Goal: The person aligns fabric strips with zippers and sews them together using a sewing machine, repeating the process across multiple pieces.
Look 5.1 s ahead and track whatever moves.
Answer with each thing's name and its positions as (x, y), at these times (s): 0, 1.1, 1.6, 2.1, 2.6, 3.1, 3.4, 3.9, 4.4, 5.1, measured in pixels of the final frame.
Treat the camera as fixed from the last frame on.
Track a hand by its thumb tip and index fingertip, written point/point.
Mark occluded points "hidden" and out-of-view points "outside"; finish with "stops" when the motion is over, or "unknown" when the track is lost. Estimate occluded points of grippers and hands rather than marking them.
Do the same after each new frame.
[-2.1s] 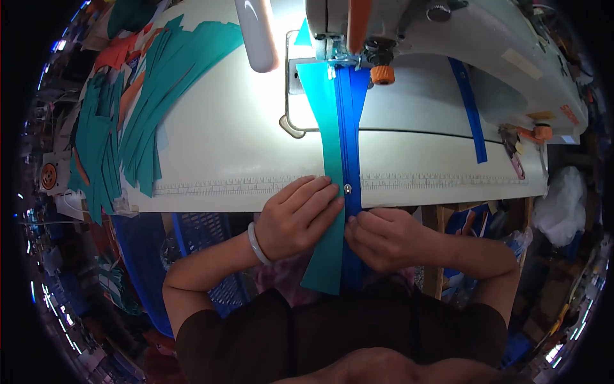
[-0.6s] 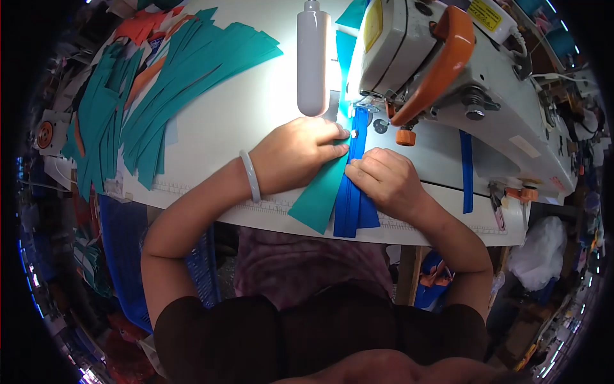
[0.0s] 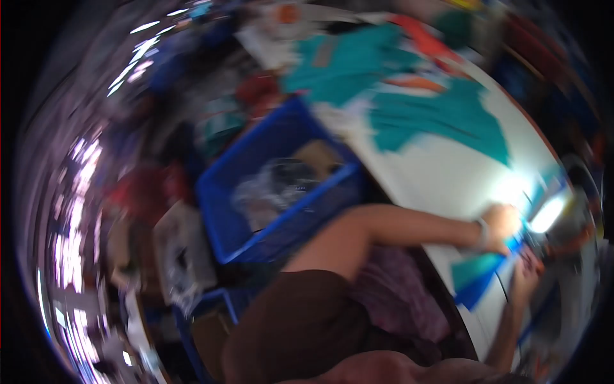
teal fabric strip: (485, 261) (478, 271) (482, 266) (477, 265) (505, 256) (493, 261) (495, 260) (496, 255) (509, 236) (485, 261)
left hand: (510, 251)/(502, 230) (496, 261)/(510, 244) (485, 264)/(501, 265) (486, 263)/(497, 263) (468, 283)/(485, 280) (456, 289)/(471, 290) (467, 279)/(475, 281) (467, 280)/(470, 283) (494, 230)/(503, 229) (508, 250)/(510, 230)
right hand: (515, 260)/(518, 251) (519, 320)/(514, 329) outside outside (467, 335)/(472, 334) (463, 305)/(469, 298) (465, 304)/(468, 300) (466, 303)/(470, 303) (474, 296)/(476, 294) (464, 298)/(466, 294)

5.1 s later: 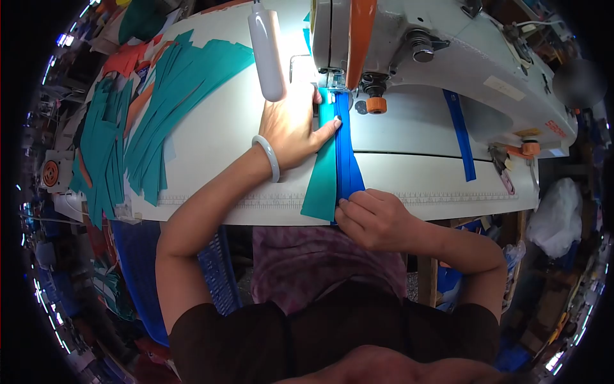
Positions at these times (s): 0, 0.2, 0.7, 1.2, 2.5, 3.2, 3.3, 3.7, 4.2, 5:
teal fabric strip: (325, 158) (327, 157) (322, 164) (327, 129) (323, 136) (322, 117) (323, 115) (321, 119) (321, 118) (314, 96)
blue zipper with blue fabric backing: (344, 154) (345, 152) (342, 156) (345, 134) (342, 135) (341, 120) (341, 120) (342, 123) (342, 125) (337, 105)
left hand: (335, 121)/(315, 105) (338, 115)/(314, 104) (341, 95)/(314, 100) (342, 165)/(341, 167) (325, 183)/(329, 171) (319, 151)/(326, 142) (318, 154)/(325, 146) (318, 157)/(323, 150) (316, 159)/(319, 152) (312, 110)/(316, 99)
right hand: (346, 214)/(340, 211) (344, 213)/(340, 212) (342, 214)/(337, 215) (353, 177)/(353, 175) (341, 199)/(338, 198) (343, 158)/(342, 154) (345, 158)/(343, 152) (346, 162)/(343, 156) (343, 168)/(338, 162) (359, 126)/(344, 112)

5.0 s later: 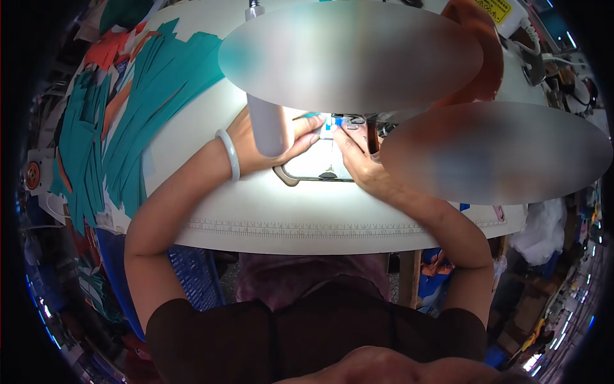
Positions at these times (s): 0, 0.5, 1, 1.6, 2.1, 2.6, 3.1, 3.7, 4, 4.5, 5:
teal fabric strip: (313, 116) (327, 126) hidden hidden hidden hidden hidden hidden hidden hidden hidden
blue zipper with blue fabric backing: (336, 122) (335, 128) (380, 91) stops
blue zipper: (467, 199) (467, 199) (467, 199) (467, 199) (467, 199) (467, 199) (508, 201) (441, 239) (389, 251) (390, 278) (343, 238)
blue fabric strip: hidden hidden hidden (435, 248) (434, 253) (422, 264) (412, 266) (377, 233) (366, 219) (360, 258) (352, 207)
left hand: (310, 133)/(315, 120) (310, 122)/(305, 114) (305, 75)/(307, 68) (313, 135)/(321, 120) (412, 276)/(425, 260) (431, 275)/(439, 270) (418, 240)/(421, 236) (383, 187)/(390, 189) (379, 179)/(387, 174) (372, 252)/(381, 204) (325, 276)/(325, 271)
right hand: (359, 149)/(344, 134) (361, 209)/(360, 213) (405, 259)/(405, 254) (444, 232)/(447, 231) (431, 258)/(436, 258) (425, 266)/(426, 264) (472, 211)/(474, 205) (420, 247)/(419, 231) (371, 293)/(366, 283) (398, 226)/(401, 215) (337, 174)/(350, 162)

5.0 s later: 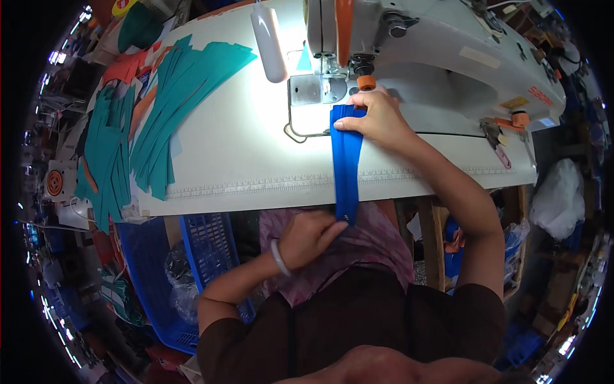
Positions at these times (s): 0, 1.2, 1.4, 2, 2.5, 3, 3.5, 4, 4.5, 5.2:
blue zipper: (345, 165) (348, 161) (347, 158) (345, 160) (341, 161) (342, 161) (344, 163) (344, 162) (343, 157) (340, 154)
blue fabric strip: (355, 154) (346, 145) (345, 149) (349, 159) (350, 158) (352, 159) (352, 159) (352, 158) (350, 152) (346, 148)
teal fabric strip: hidden hidden (189, 96) (194, 99) (283, 124) (298, 172) (326, 157) (325, 157) (323, 151) (321, 151)
left hand: (340, 226)/(340, 222) (330, 164)/(329, 130) (213, 103)/(211, 89) (194, 105)/(195, 102) (271, 149)/(274, 133) (289, 189)/(308, 155) (317, 141)/(332, 122) (318, 138)/(333, 117) (316, 131)/(329, 111) (314, 124)/(328, 103)
right hand: (336, 126)/(348, 118) (345, 137)/(334, 118) (343, 137)/(333, 120) (346, 137)/(337, 121) (346, 137)/(338, 121) (346, 137)/(340, 123) (345, 139)/(340, 120) (346, 138)/(341, 119) (346, 134)/(342, 109) (344, 127)/(341, 102)

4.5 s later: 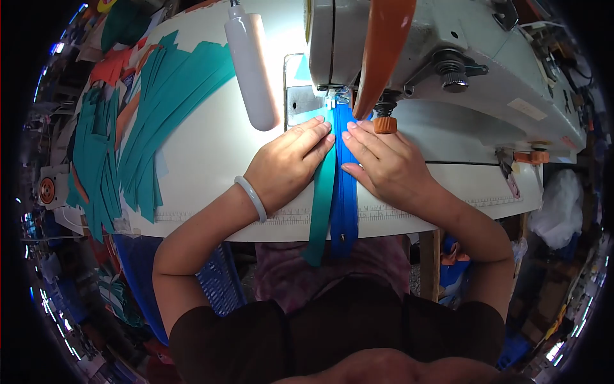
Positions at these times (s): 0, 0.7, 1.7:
blue zipper: (345, 180) (342, 177) (351, 212)
blue fabric strip: (354, 187) (350, 182) (358, 213)
teal fabric strip: (323, 184) (321, 184) (313, 206)
left hand: (317, 158)/(333, 136) (314, 149)/(332, 126) (307, 279)/(319, 268)
right hand: (351, 164)/(349, 135) (350, 156)/(348, 127) (345, 280)/(342, 280)

